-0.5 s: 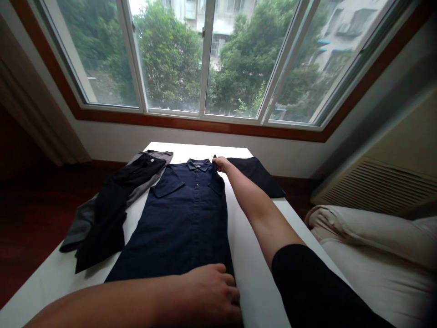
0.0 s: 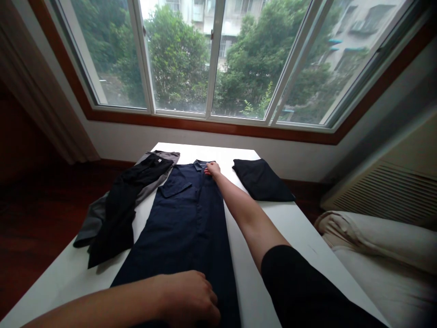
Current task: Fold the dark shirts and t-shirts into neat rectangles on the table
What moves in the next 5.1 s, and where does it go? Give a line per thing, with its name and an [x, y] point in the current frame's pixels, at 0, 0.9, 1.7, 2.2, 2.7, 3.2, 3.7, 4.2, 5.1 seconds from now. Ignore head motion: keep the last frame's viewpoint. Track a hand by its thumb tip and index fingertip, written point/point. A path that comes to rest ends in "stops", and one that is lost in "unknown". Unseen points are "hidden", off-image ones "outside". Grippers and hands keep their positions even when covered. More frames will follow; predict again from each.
navy button-up shirt: [190, 230] [202, 224] [214, 223] [214, 223] [212, 219] [213, 219] [224, 222] [219, 227] [223, 225]
left hand: outside [247, 321]/[263, 286] [223, 282]/[235, 253] [180, 179]/[181, 178] [192, 170]/[192, 169] [191, 169]/[191, 168] [203, 164]/[201, 165] [210, 171]/[209, 168] [212, 187]/[213, 186]

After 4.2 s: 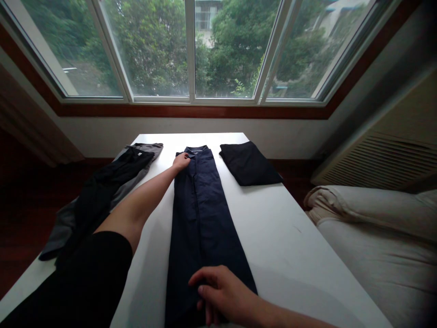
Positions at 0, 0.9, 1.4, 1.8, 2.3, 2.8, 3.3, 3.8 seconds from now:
left hand: [190, 160]/[190, 157] [193, 177]/[195, 176] [200, 182]/[199, 172] [200, 181]/[199, 171] [200, 181]/[199, 170] [197, 179]/[198, 170] [178, 303]/[202, 278] [142, 272]/[168, 260]
right hand: [197, 293]/[187, 286] [200, 283]/[200, 285] [196, 298]/[181, 262] [182, 272]/[169, 244] [176, 321]/[151, 287] [197, 313]/[179, 275] [246, 268]/[229, 265] [237, 271]/[223, 269]

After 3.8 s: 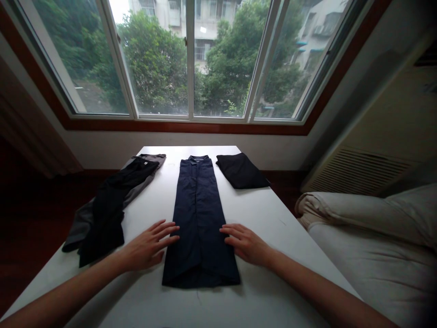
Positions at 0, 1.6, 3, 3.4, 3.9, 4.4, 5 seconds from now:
navy button-up shirt: [199, 211] [204, 238] [199, 210] [199, 209] [197, 204] stops
left hand: [159, 251]/[181, 239] [181, 196]/[185, 198] [183, 179]/[184, 175] [195, 188]/[195, 180] [195, 184]/[192, 177] [192, 193]/[190, 183] [194, 224]/[195, 206]
right hand: [235, 247]/[224, 245] [229, 213]/[239, 215] [211, 178]/[211, 179] [205, 183]/[203, 178] [203, 185]/[207, 177] [199, 190]/[202, 181] [202, 212]/[202, 196]

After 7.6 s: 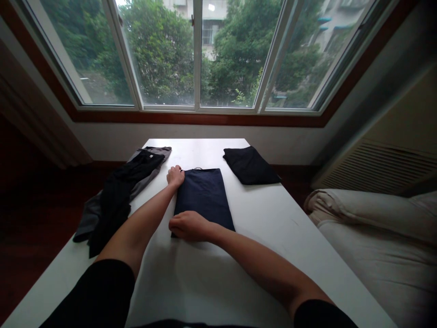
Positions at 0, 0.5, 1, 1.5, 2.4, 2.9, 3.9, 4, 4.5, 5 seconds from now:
navy button-up shirt: [203, 200] [200, 203] [200, 203] [200, 203] [200, 203] [200, 203] [199, 202] [199, 203] [197, 208] [194, 213]
left hand: [184, 171]/[182, 170] [197, 186]/[193, 178] [191, 185]/[183, 177] [201, 187]/[200, 179] [204, 180]/[200, 172] [212, 188]/[215, 181] [175, 227]/[185, 224] [176, 228]/[187, 224] [173, 228]/[178, 234] [168, 231]/[174, 235]
right hand: [174, 230]/[174, 230] [209, 188]/[212, 178] [206, 184]/[209, 175] [209, 187]/[211, 178] [199, 224]/[198, 205] [204, 229]/[197, 218] [229, 219]/[220, 217] [226, 220]/[217, 218] [229, 225]/[223, 232] [226, 229]/[219, 226]

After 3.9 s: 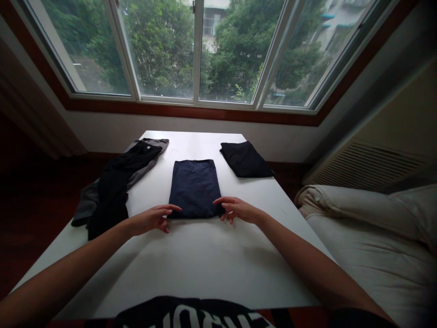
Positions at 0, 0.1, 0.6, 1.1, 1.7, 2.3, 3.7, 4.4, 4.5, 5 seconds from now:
navy button-up shirt: [195, 189] [195, 189] [193, 195] [190, 199] [194, 198] [198, 201] [198, 199] [198, 195] [198, 195] [204, 185]
left hand: [172, 212]/[181, 210] [173, 212]/[183, 210] [170, 213]/[174, 219] [165, 216]/[171, 220] [175, 228]/[184, 226] [168, 223]/[171, 225] [184, 236]/[184, 239] [178, 228]/[189, 222] [176, 226]/[191, 218] [182, 189]/[184, 195]
right hand: [223, 206]/[215, 204] [220, 207]/[212, 206] [223, 211]/[217, 218] [219, 214]/[213, 212] [222, 223]/[211, 222] [237, 215]/[234, 218] [216, 238]/[209, 221] [232, 217]/[215, 211] [233, 216]/[216, 210] [236, 185]/[233, 185]

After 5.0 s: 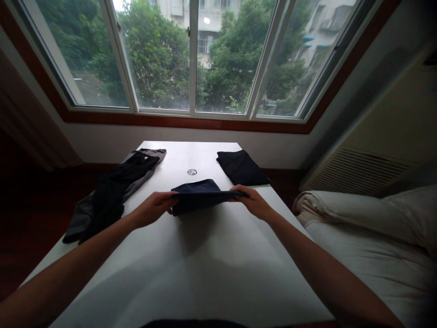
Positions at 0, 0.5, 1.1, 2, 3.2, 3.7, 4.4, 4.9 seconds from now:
navy button-up shirt: [201, 196] [241, 185] [254, 137] [245, 164] [244, 167] stops
black garment with white label: [111, 192] [111, 192] [111, 192] [111, 192] [131, 200] [182, 224] [180, 220] [181, 220]
left hand: [179, 200]/[181, 206] [211, 136]/[210, 141] unknown
right hand: [232, 195]/[229, 195] [272, 139]/[270, 137] [275, 135]/[274, 135] [233, 173]/[236, 168] [196, 183]/[194, 184] [190, 193]/[194, 186] [203, 183]/[201, 177] [197, 191]/[200, 181]

